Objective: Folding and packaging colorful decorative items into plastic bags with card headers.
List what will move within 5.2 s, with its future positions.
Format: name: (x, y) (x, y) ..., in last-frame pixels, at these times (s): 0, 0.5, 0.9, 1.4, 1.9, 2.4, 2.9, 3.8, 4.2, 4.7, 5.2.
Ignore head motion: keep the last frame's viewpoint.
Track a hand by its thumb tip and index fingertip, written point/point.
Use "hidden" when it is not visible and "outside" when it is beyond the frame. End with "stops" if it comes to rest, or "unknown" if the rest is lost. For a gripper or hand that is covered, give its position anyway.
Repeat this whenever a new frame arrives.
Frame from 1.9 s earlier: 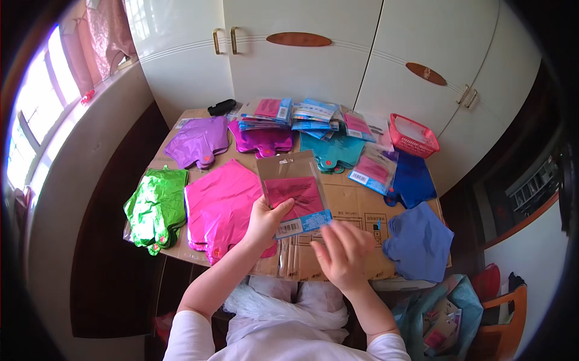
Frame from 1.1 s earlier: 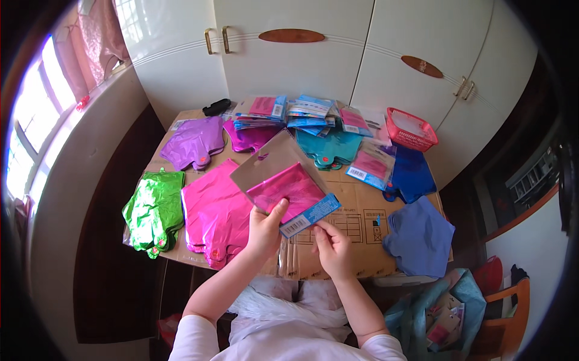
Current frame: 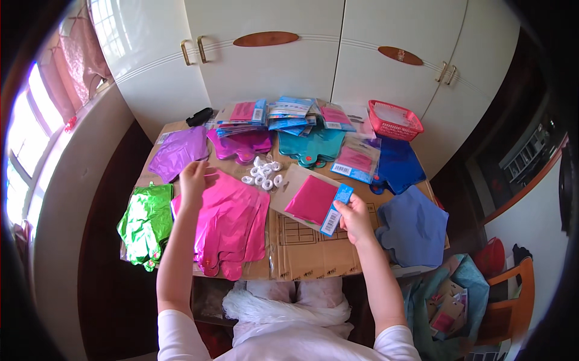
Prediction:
stack of pink and green foil balloons: (312, 199) (324, 203) (325, 201) (294, 238) (296, 242) (294, 241) (292, 239) (292, 239) (291, 239) (291, 234) (291, 234)
cardboard backing card with white ribbon: (309, 199) (320, 202) (327, 199) (318, 195) (318, 195) (318, 195) (318, 195) (318, 195) (318, 195) (320, 202) (335, 184)
packaged pink balloon set: (356, 159) (356, 159) (356, 159) (356, 159) (356, 159) (358, 160) (333, 215) (285, 113) stops
left hand: (204, 161)/(208, 164) (250, 184)/(242, 170) (314, 202)/(307, 195) (278, 266)/(289, 248) (289, 269)/(296, 257) unknown
right hand: (335, 199)/(336, 200) (337, 217)/(359, 188) (323, 231)/(348, 197) (324, 235)/(329, 216) (325, 239)/(323, 222) (368, 177)/(366, 171) (361, 246)/(359, 244) (300, 146)/(301, 139) (315, 279)/(304, 245) (327, 232)/(329, 205) (319, 207)/(333, 186)

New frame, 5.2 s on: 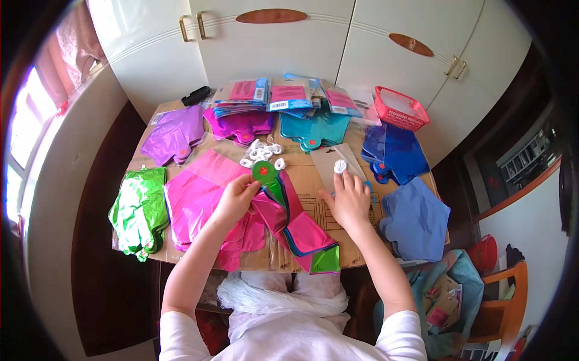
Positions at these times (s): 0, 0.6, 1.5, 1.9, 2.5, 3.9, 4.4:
stack of pink and green foil balloons: (295, 224) (302, 223) (297, 205) (304, 214) (305, 216) (299, 228) (298, 226)
left hand: (257, 181)/(261, 184) (258, 200)/(262, 197) (269, 229)/(270, 221) (271, 235)/(271, 228) (280, 245)/(274, 242) (299, 271)/(317, 279) (304, 269)/(317, 275)
right hand: (322, 194)/(338, 173) (339, 211)/(335, 204) (294, 229)/(299, 222) (336, 227)/(346, 225) (314, 158)/(317, 162) (302, 168)/(312, 174) (294, 169)/(309, 172)

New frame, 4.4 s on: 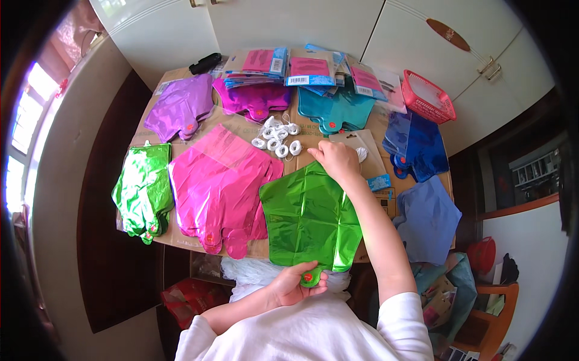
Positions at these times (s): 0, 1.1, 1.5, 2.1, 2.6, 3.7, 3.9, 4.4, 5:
stack of pink and green foil balloons: (310, 219) (318, 206) (316, 207) (313, 212) (314, 209) (314, 206) (314, 207) (312, 206) (323, 207)
left hand: (311, 258)/(322, 265) (314, 254)/(319, 256) (315, 255)/(321, 258) (320, 253)/(325, 257) (317, 253)/(325, 256) (316, 252)/(321, 249) (289, 239)/(290, 231) (279, 197)/(265, 198) (287, 223)/(279, 217)
right hand: (310, 151)/(325, 155) (376, 185)/(375, 180) (360, 168)/(357, 157) (311, 168)/(313, 152) (310, 145)/(318, 150) (304, 213)/(310, 184) (302, 213)/(308, 182) (302, 213)/(299, 186) (299, 215)/(299, 189)

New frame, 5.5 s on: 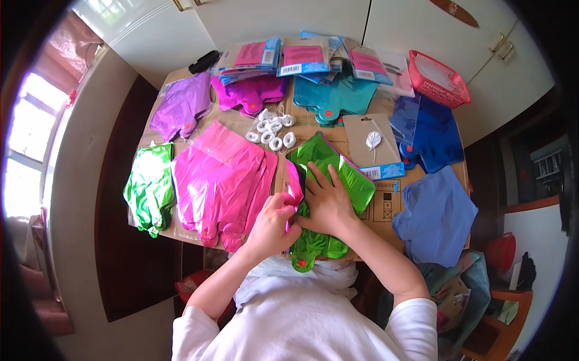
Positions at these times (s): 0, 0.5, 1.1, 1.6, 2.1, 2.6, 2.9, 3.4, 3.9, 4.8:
stack of pink and green foil balloons: (324, 199) (324, 199) (325, 200) (326, 199) (325, 199) (326, 198) (324, 199) (311, 197) (310, 199) (309, 207)
left hand: (294, 226)/(289, 221) (301, 226)/(300, 217) (300, 225)/(303, 200) (306, 227)/(307, 188) (301, 233)/(306, 189) (306, 256)/(306, 205) (291, 245)/(284, 213) (279, 236)/(265, 234) (278, 235)/(264, 231) (313, 258)/(324, 261)
right hand: (296, 217)/(300, 184) (309, 199)/(308, 181) (312, 186)/(321, 171) (317, 186)/(314, 181) (317, 188)/(314, 183) (315, 186)/(317, 172) (310, 190)/(322, 168) (301, 204)/(302, 181) (296, 212)/(295, 186) (327, 153)/(323, 142)

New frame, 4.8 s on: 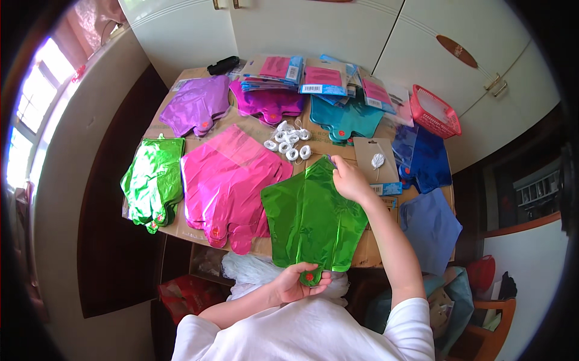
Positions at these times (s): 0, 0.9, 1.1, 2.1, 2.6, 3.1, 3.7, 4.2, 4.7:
stack of pink and green foil balloons: (314, 217) (316, 215) (317, 215) (316, 216) (319, 216) (327, 216) stops
left hand: (315, 265)/(324, 269) (314, 259)/(322, 267) (316, 259)/(323, 267) (286, 247)/(289, 244) (289, 214)/(274, 218) (300, 230)/(292, 231) (302, 232)/(301, 230) (299, 239)/(306, 230) (303, 243)/(313, 207)
right hand: (335, 168)/(332, 158) (322, 155)/(331, 141) (311, 218)/(307, 203) (307, 225)/(303, 202) (307, 224)/(298, 206) (307, 227)/(304, 206) (310, 227)/(313, 204) (316, 209)/(324, 204) (318, 207)/(325, 203)

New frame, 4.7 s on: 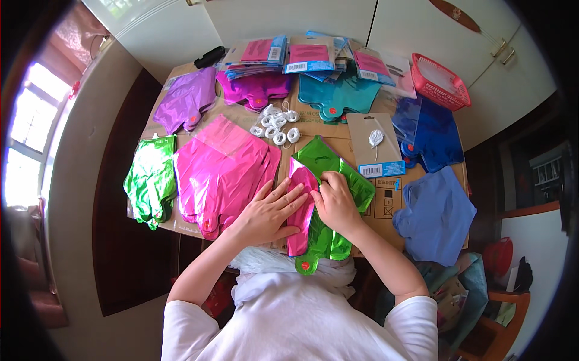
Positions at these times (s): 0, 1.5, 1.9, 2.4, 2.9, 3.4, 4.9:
stack of pink and green foil balloons: (325, 202) (325, 201) (326, 202) (323, 202) (324, 203) (324, 202) (318, 174)
left hand: (298, 232)/(306, 193) (298, 173)/(306, 138) (300, 175)/(307, 131) (292, 245)/(303, 185) (297, 243)/(316, 184) (299, 251)/(316, 190) (314, 232)/(320, 180)
right hand: (312, 192)/(320, 187) (305, 227)/(309, 210) (308, 227)/(311, 211) (308, 226)/(311, 212) (308, 228)/(312, 210) (353, 194)/(374, 173) (325, 205)/(331, 187)

